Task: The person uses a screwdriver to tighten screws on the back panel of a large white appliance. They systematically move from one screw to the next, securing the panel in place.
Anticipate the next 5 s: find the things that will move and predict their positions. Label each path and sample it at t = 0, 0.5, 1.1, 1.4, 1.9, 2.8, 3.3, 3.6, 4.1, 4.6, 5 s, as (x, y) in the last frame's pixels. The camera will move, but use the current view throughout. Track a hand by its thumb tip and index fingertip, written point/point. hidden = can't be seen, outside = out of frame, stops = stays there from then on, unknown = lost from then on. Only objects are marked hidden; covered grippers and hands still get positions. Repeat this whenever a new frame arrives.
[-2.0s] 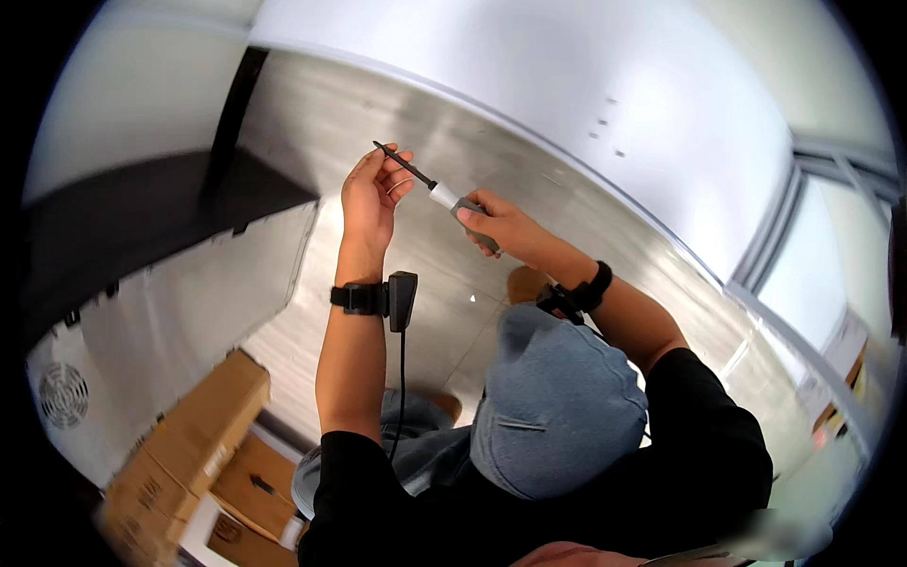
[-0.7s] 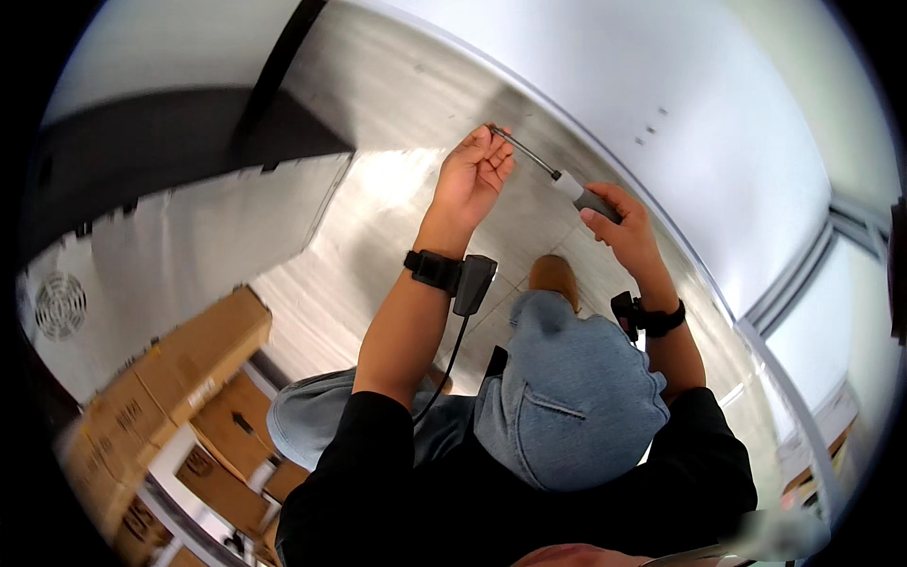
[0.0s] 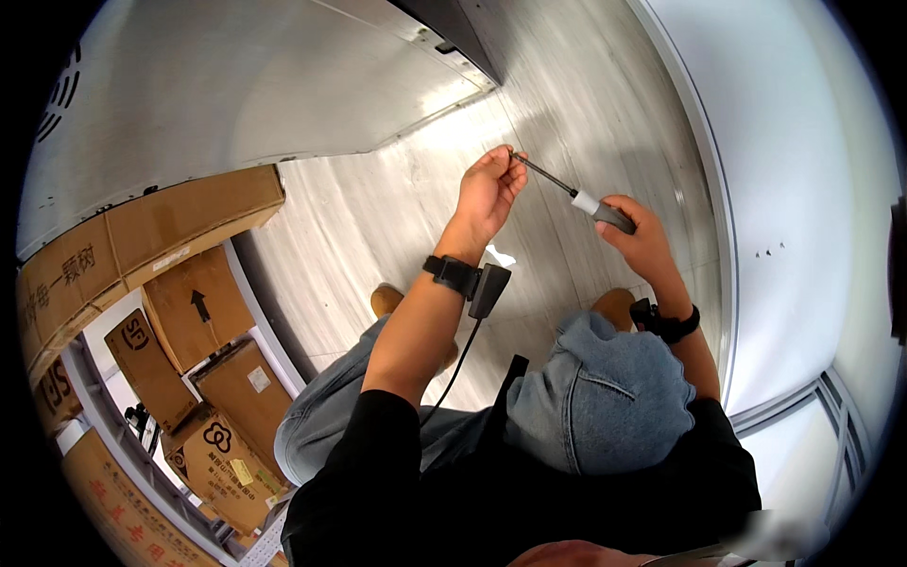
gray-handled screwdriver: (584, 201) (533, 169) (512, 140) (516, 154) (515, 152) (514, 150) (516, 149) (516, 147) (521, 143) (559, 158) (701, 205)
small metal screw: (512, 152) (476, 113) (491, 92) (492, 93) (493, 92) (492, 90) (494, 93) (493, 91) hidden hidden hidden
left hand: (502, 149)/(512, 151) (468, 114)/(479, 114) (488, 93)/(494, 94) (489, 93)/(494, 93) (490, 96)/(494, 94) (501, 109)/(507, 106) (496, 101)/(506, 102) (488, 91)/(503, 91) (489, 90)/(500, 89) (509, 101)/(515, 103) (707, 129)/(713, 128)
right hand: (601, 225)/(603, 211) (545, 193)/(552, 181) (525, 170)/(521, 174) (525, 171)/(519, 179) (525, 166)/(522, 177) (528, 168)/(521, 181) (540, 165)/(526, 179) (542, 161)/(527, 178) (544, 158)/(530, 175) (580, 174)/(565, 187) (713, 239)/(691, 224)

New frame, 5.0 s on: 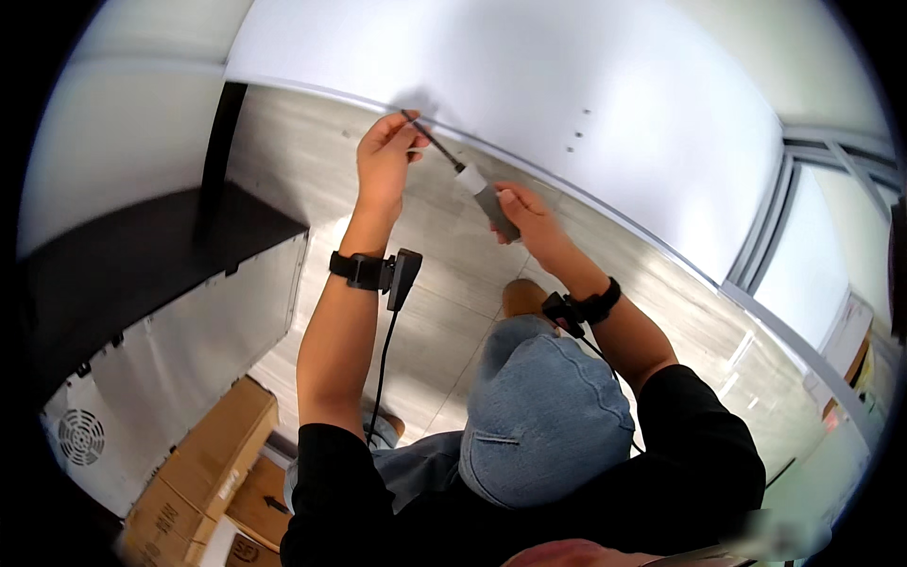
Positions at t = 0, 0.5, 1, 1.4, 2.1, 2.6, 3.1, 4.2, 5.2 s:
gray-handled screwdriver: (469, 177) (615, 169) (506, 167) (399, 234) (317, 419) (321, 411) (337, 414) (324, 413) (325, 407)
small metal screw: (585, 111) (570, 110) (418, 117) (305, 261) (291, 415) (265, 417) (276, 413) (264, 407) (265, 409)
left hand: (409, 124)/(419, 113) (558, 111)/(557, 98) (411, 122)/(424, 122) (308, 246)/(318, 240) (287, 382)/(293, 376) (263, 385)/(269, 382) (278, 386)/(283, 377) (270, 381)/(275, 371) (274, 386)/(277, 372)
right hand: (504, 190)/(484, 196) (639, 195)/(612, 191) (537, 179)/(528, 178) (426, 232)/(431, 227) (327, 434)/(334, 403) (342, 430)/(345, 408) (351, 428)/(356, 419) (339, 425)/(343, 420) (342, 414)/(347, 418)

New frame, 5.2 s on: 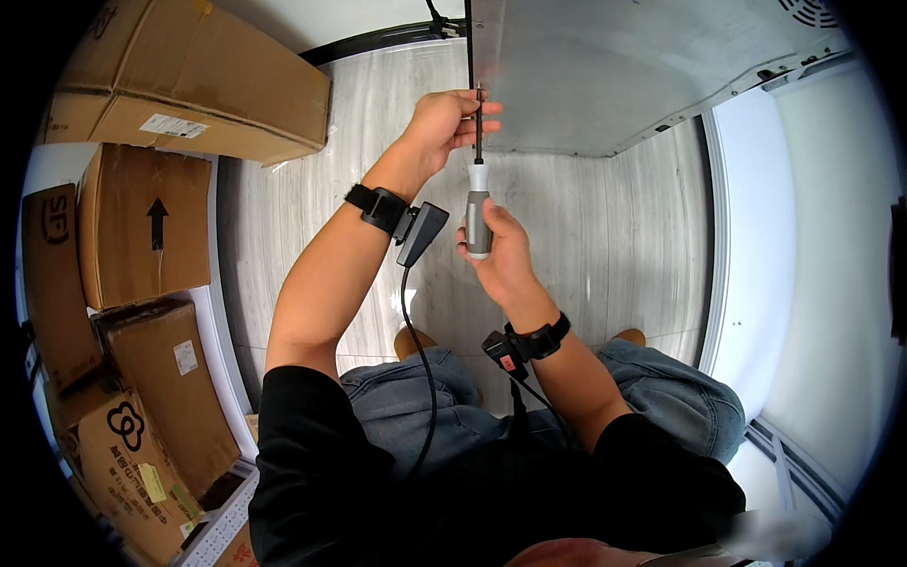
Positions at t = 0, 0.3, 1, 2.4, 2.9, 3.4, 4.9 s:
gray-handled screwdriver: (479, 174) (481, 174) (478, 175) (476, 172) (484, 172) (484, 173) (492, 196)
left hand: (471, 98)/(486, 97) (473, 100)/(487, 95) (471, 97)/(487, 95) (477, 99)/(491, 96) (474, 97)/(491, 96) (475, 93)/(489, 97) (492, 90)/(505, 99)
right hand: (493, 198)/(476, 210) (492, 196)/(467, 209) (490, 197)/(473, 213) (486, 197)/(471, 217) (503, 193)/(472, 207) (496, 194)/(479, 216) (507, 218)/(484, 228)

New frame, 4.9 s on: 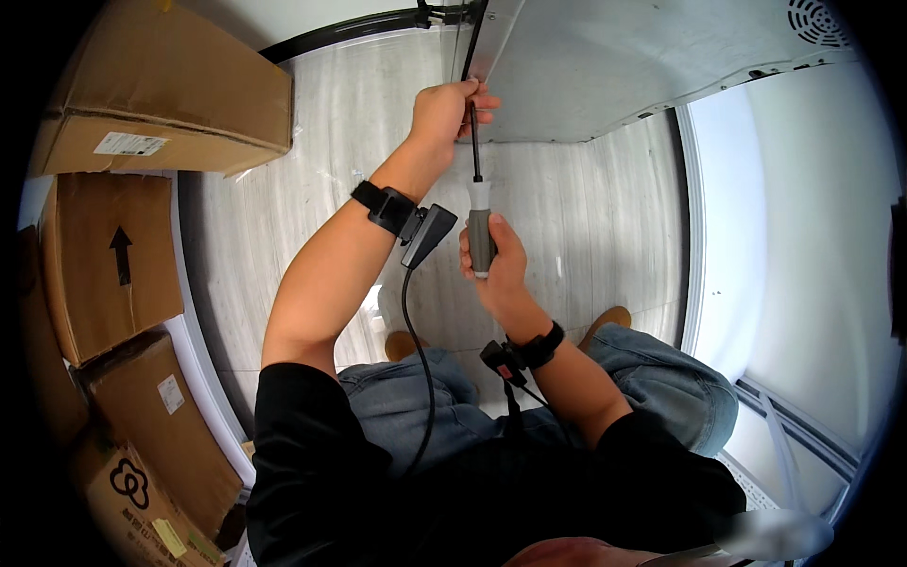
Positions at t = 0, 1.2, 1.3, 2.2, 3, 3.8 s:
gray-handled screwdriver: (479, 191) (754, 331) (741, 340) (707, 338) (682, 250) (565, 237)
small metal screw: (720, 292) (720, 292) (720, 292) (718, 289) (638, 188) (510, 180)
left hand: (473, 81)/(486, 90) (682, 277)/(681, 269) (687, 287)/(686, 279) (713, 280)/(710, 282) (622, 174)/(627, 185) (506, 173)/(509, 179)
right hand: (496, 212)/(473, 225) (754, 345)/(749, 347) (738, 354)/(733, 355) (710, 350)/(700, 348) (696, 266)/(691, 270) (579, 255)/(588, 258)

